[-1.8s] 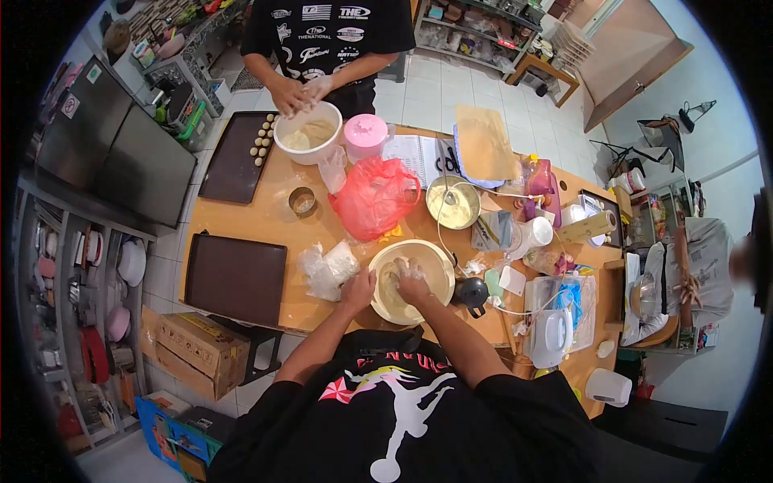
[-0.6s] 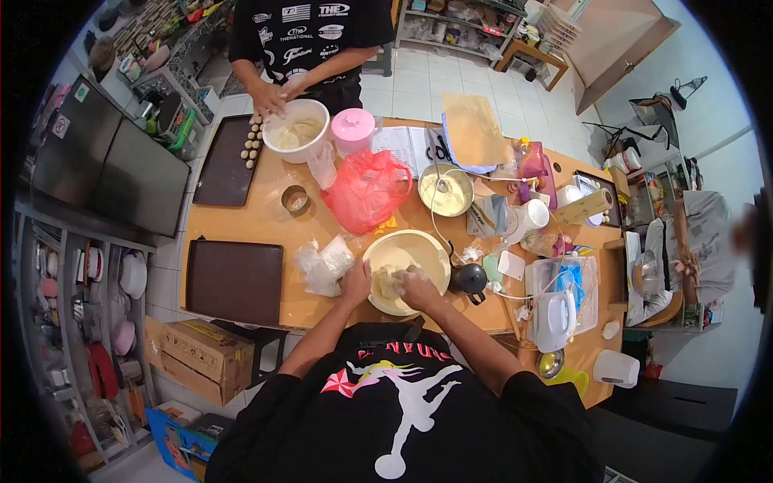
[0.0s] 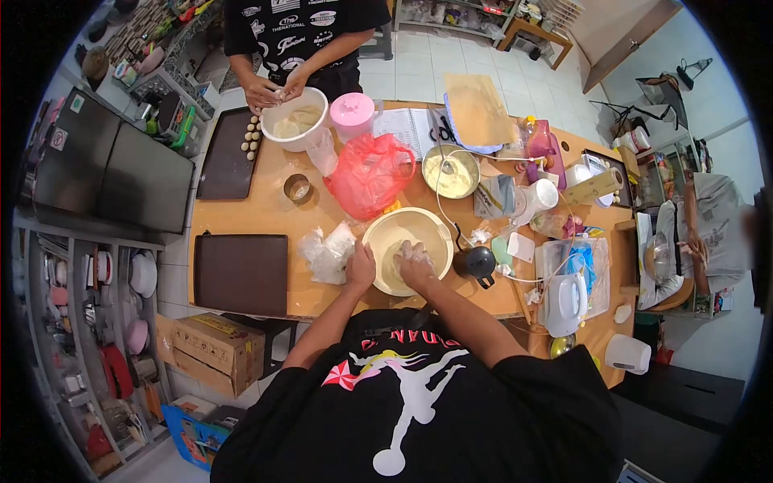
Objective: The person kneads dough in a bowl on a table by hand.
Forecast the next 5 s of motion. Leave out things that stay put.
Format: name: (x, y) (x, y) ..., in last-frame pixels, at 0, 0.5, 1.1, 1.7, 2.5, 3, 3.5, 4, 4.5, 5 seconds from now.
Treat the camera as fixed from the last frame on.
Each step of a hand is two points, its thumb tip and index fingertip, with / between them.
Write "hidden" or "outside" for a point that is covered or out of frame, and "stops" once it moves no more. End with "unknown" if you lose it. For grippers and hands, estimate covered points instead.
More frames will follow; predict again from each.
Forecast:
lump of pale dough: (403, 258) (406, 253) (395, 271) (397, 246) (398, 246) (401, 279) (394, 259) (399, 248) (396, 244) (406, 255)
right hand: (395, 259)/(406, 248) (398, 258)/(401, 238) (402, 285)/(404, 273) (391, 240)/(397, 246) (388, 239)/(399, 232) (409, 292)/(413, 284) (382, 257)/(394, 254) (415, 239)/(416, 238) (389, 264)/(389, 245) (402, 263)/(409, 253)

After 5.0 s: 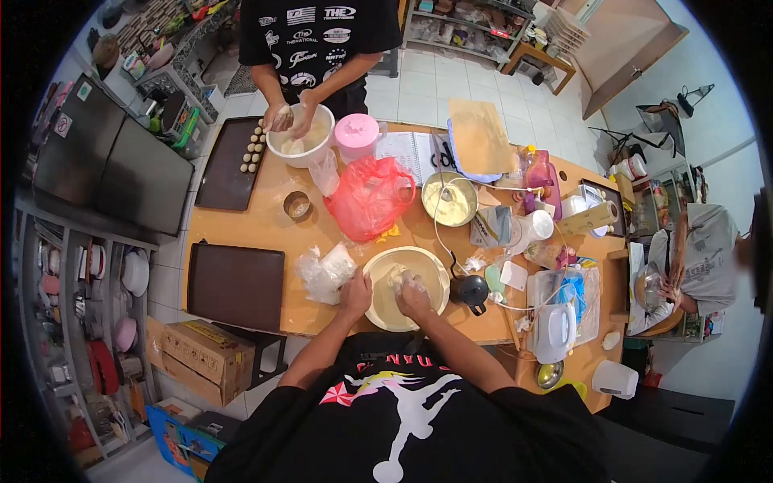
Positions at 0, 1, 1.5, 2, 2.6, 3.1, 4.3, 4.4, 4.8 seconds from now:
right hand: (397, 287)/(404, 278) (411, 292)/(418, 278) (402, 275)/(402, 289) (404, 279)/(405, 291) (392, 308)/(396, 265) (387, 294)/(388, 265) (398, 295)/(396, 282) (401, 293)/(399, 278) (396, 301)/(398, 274)

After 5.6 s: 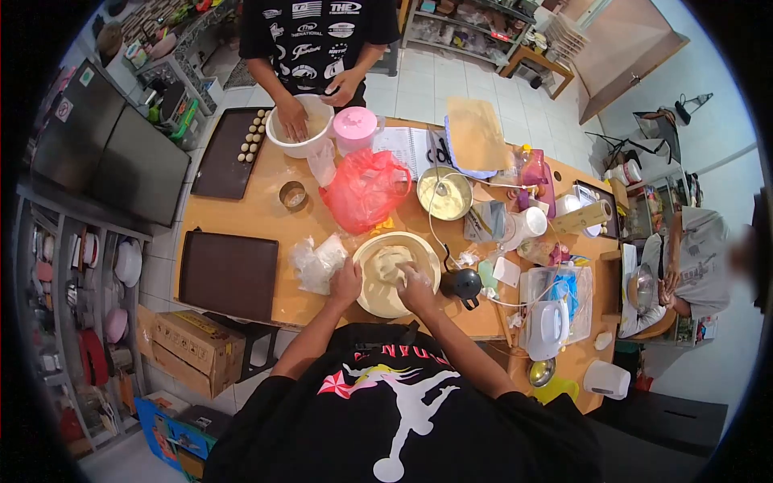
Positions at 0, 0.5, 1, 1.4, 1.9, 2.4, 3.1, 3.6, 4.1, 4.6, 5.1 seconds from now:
lump of pale dough: (394, 264) (391, 259) (389, 261) (392, 268) (393, 280) (399, 283) (402, 292) (397, 280) (392, 275) (390, 261) (387, 291)
right hand: (396, 285)/(398, 263) (382, 271)/(402, 244) (388, 272)/(400, 263) (392, 279)/(398, 272) (399, 288)/(397, 267) (391, 295)/(394, 267) (391, 300)/(393, 273) (386, 290)/(386, 275) (380, 274)/(385, 274) (376, 255)/(385, 254) (397, 291)/(396, 284)

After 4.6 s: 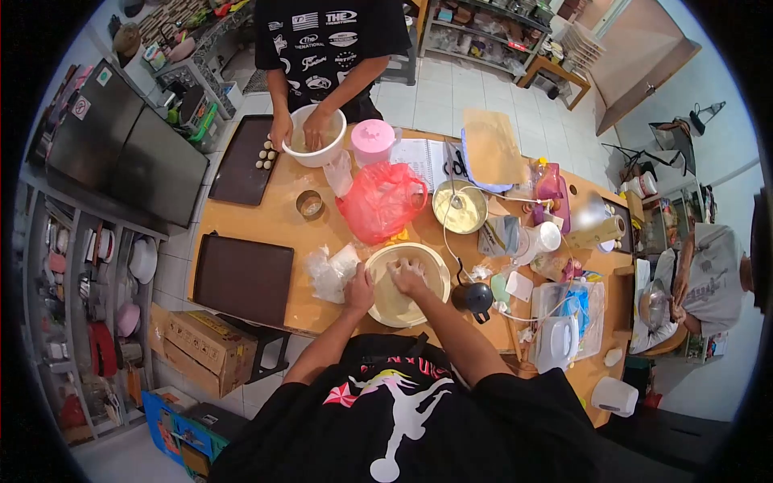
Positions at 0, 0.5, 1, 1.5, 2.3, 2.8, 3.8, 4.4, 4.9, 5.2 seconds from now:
lump of pale dough: (403, 273) (399, 302) (397, 311) (400, 287) (396, 294) (401, 313) (401, 298) (400, 284) (401, 288) (410, 279)
right hand: (390, 266)/(399, 266) (409, 303)/(408, 295) (403, 319)/(408, 313) (390, 282)/(400, 284) (398, 287)/(402, 280) (401, 324)/(399, 301) (393, 301)/(409, 289) (394, 289)/(403, 282) (397, 294)/(408, 280) (399, 283)/(422, 266)

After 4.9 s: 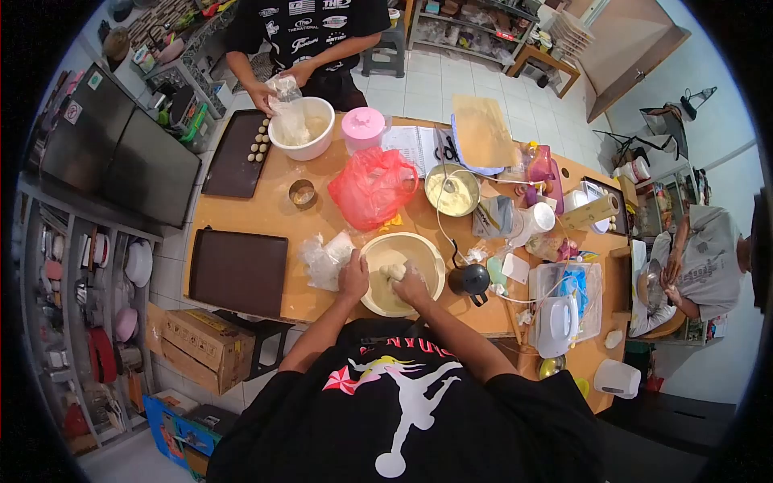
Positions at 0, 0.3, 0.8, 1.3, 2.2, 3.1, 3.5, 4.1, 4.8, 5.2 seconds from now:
right hand: (393, 279)/(403, 265) (395, 266)/(416, 249) (392, 287)/(397, 257) (399, 293)/(405, 279) (406, 280)/(413, 267) (396, 281)/(407, 268) (377, 291)/(382, 265) (383, 282)/(396, 269) (381, 288)/(399, 258) (407, 286)/(417, 258)

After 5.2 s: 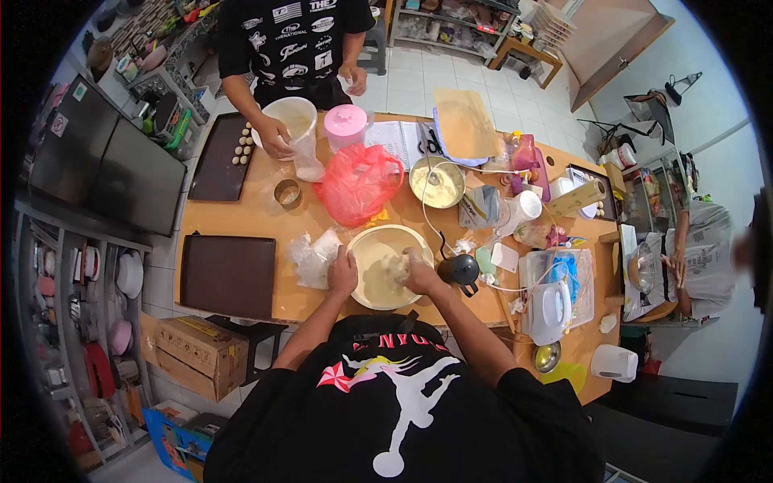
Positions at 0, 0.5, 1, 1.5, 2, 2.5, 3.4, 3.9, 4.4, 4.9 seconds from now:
lump of pale dough: (399, 267) (391, 274) (385, 272) (391, 266) (388, 264) (387, 258) (373, 280) (382, 258) (379, 275) (370, 277)
right hand: (396, 280)/(405, 251) (381, 291)/(382, 257) (375, 281)/(388, 263) (386, 274)/(393, 269) (387, 274)/(386, 241) (383, 261)/(390, 243) (365, 282)/(371, 266) (374, 249)/(383, 251) (386, 272)/(385, 267) (363, 281)/(372, 275)

